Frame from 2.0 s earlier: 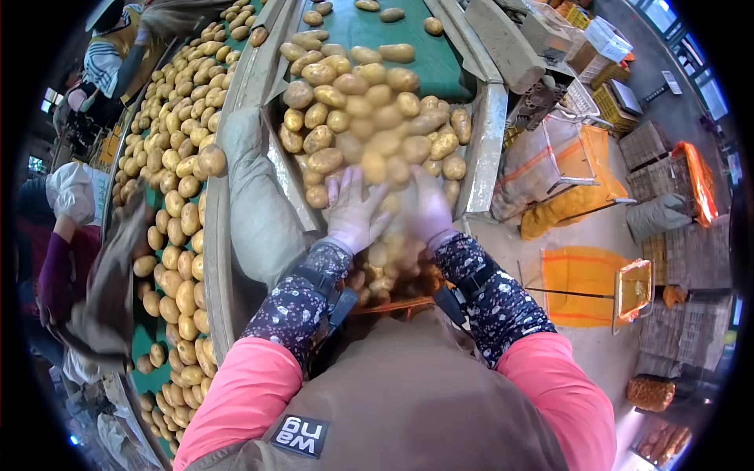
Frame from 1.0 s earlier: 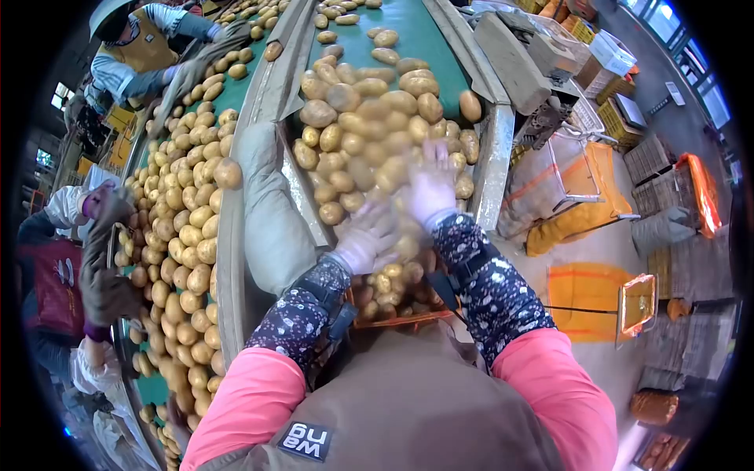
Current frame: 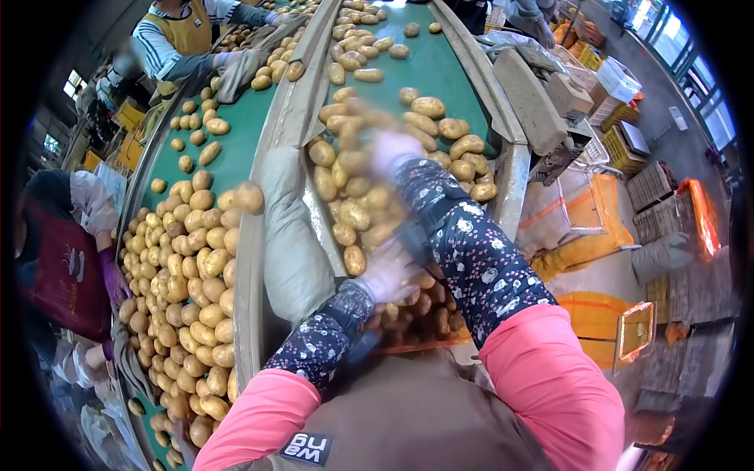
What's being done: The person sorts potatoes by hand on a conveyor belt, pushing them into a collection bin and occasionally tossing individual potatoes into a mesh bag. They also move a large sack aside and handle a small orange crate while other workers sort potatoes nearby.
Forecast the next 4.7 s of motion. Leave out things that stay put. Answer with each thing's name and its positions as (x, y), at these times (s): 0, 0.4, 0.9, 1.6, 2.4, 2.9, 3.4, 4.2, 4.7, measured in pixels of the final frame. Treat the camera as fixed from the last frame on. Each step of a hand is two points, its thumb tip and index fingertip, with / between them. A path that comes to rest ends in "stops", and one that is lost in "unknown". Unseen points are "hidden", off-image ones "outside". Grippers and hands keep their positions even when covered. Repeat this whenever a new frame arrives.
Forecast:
orange mesh bag on a metal frame: (604, 330) (604, 330) (604, 330) (604, 330) (604, 330) (604, 330) (604, 330) (547, 424) (546, 420)
yellow-brown potato: hidden (376, 153) (691, 121) hidden hidden hidden hidden hidden hidden
left hand: (417, 288)/(422, 264) (419, 288)/(426, 263) (430, 304)/(440, 275) (418, 276)/(425, 253) (413, 277)/(416, 249) (413, 274)/(418, 250) (428, 275)/(445, 260) stops
right hand: (377, 159)/(375, 145) (374, 160)/(373, 149) (654, 118)/(689, 107) (435, 249)/(423, 225) (432, 282)/(428, 260) (428, 271)/(424, 246) (435, 324)/(433, 309) (530, 438)/(556, 431) (513, 457)/(521, 456)

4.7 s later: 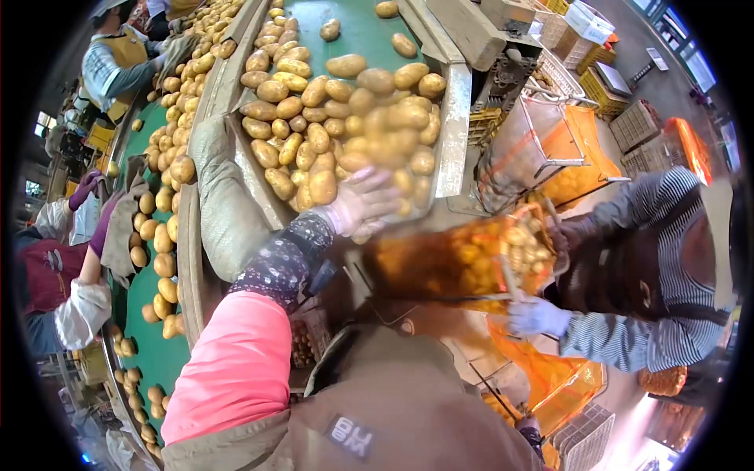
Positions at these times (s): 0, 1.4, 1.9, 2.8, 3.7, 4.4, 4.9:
orange mesh bag on a metal frame: (548, 377) (533, 317) (531, 317) (542, 292) (558, 280) (558, 273) (555, 284)
left hand: (379, 224)/(397, 204) (384, 219)/(403, 202) (385, 217)/(405, 199) (392, 208)/(406, 190) (391, 208)/(405, 189) (398, 207)/(410, 187) (392, 212)/(404, 194)
right hand: (520, 419)/(529, 417) (482, 299)/(499, 299) (481, 305)/(498, 301) (487, 300)/(498, 292) (497, 290)/(507, 280) (502, 275)/(510, 264) (501, 284)/(509, 275)

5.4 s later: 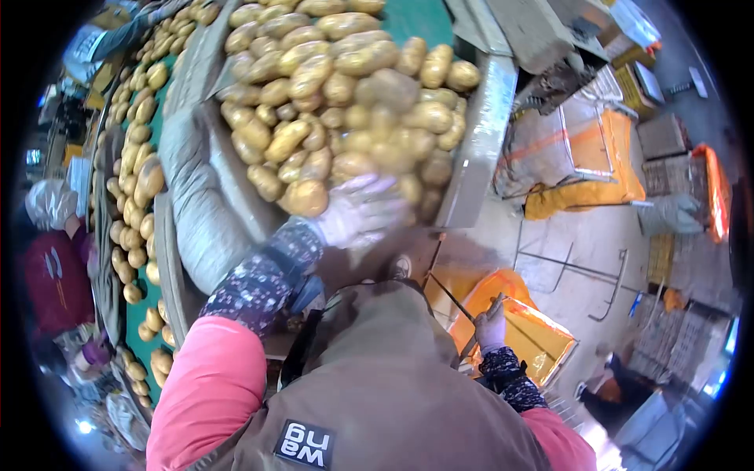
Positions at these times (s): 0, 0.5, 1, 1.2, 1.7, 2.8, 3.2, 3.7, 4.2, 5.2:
orange mesh bag on a metal frame: (521, 330) (483, 305) (394, 269) (394, 268) (385, 266) (374, 266) stops
left hand: (377, 235)/(401, 215) (378, 238)/(395, 227) (378, 238)/(404, 219) (376, 241)/(399, 221) (381, 242)/(408, 226) (349, 243)/(360, 212) (328, 237)/(322, 207) (319, 237)/(323, 199) (320, 229)/(322, 196) (331, 233)/(328, 206)
right hand: (479, 315)/(485, 301) (429, 285)/(435, 268) (297, 269)/(305, 259) (317, 278)/(325, 261) (441, 265)/(450, 253) (375, 251)/(375, 213) (360, 206)/(365, 151) (350, 229)/(335, 193) (338, 222)/(329, 187) (263, 164)/(242, 135)

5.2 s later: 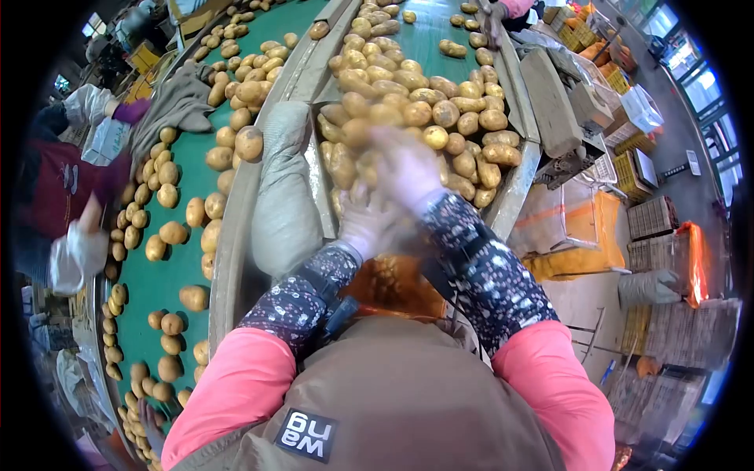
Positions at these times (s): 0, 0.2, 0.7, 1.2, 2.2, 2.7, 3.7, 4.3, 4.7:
round yellow-brown potato: hidden hidden (426, 136) (667, 214) hidden hidden hidden hidden hidden
left hand: (393, 233)/(397, 211) (389, 236)/(397, 214) (407, 252)/(428, 234) (420, 256)/(444, 236) (396, 241)/(402, 215) (389, 264)/(401, 235) (396, 251)/(419, 248) (397, 251)/(417, 248) (386, 252)/(405, 242)
right hand: (383, 156)/(376, 130) (360, 139)/(347, 121) (405, 152)/(430, 119) (659, 203)/(681, 197) (443, 184)/(454, 155) (425, 208)/(427, 205) (448, 308)/(447, 308) (450, 309)/(464, 291) (346, 224)/(345, 203)

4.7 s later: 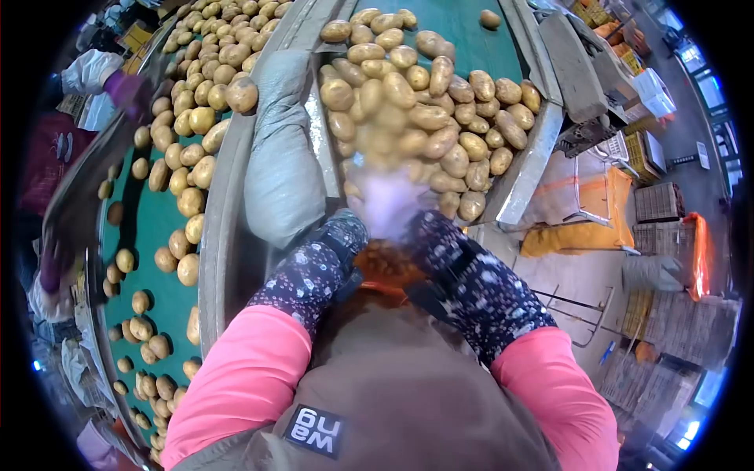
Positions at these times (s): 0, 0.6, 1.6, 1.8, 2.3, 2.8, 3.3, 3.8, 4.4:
left hand: (401, 227)/(423, 215) (403, 227)/(420, 209) (414, 188)/(421, 157) (417, 201)/(425, 175) (415, 198)/(423, 175) (416, 189)/(421, 155) (395, 202)/(402, 159) (390, 248)/(388, 210) (409, 210)/(392, 170)
right hand: (358, 197)/(355, 172) (349, 136)/(372, 79) (440, 180)/(454, 143) (447, 165)/(460, 129) (442, 158)/(456, 119) (427, 180)/(429, 149) (404, 195)/(412, 163) (402, 252)/(407, 220) (428, 225)/(439, 190)

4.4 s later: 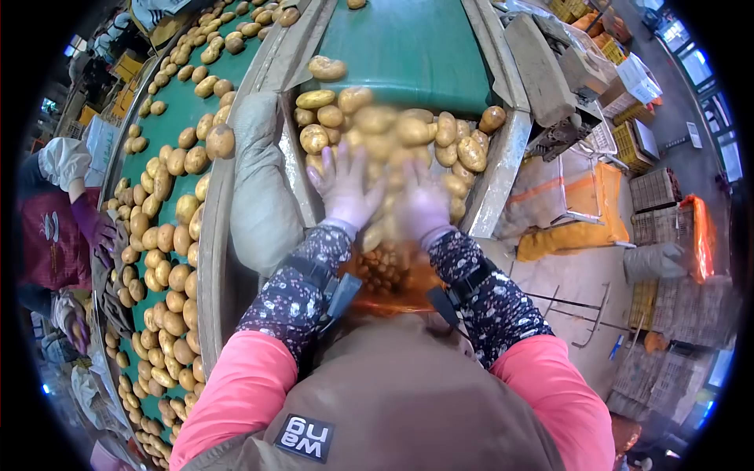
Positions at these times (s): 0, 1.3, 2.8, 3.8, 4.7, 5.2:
left hand: (380, 182)/(363, 148) (392, 221)/(389, 210) (395, 212)/(407, 190) (393, 207)/(394, 171) (410, 217)/(414, 203) (430, 200)/(434, 189)
right hand: (399, 195)/(406, 163) (347, 149)/(338, 132) (384, 120)/(383, 84) (393, 169)/(398, 145) (373, 116)/(374, 102) (377, 114)/(385, 110)

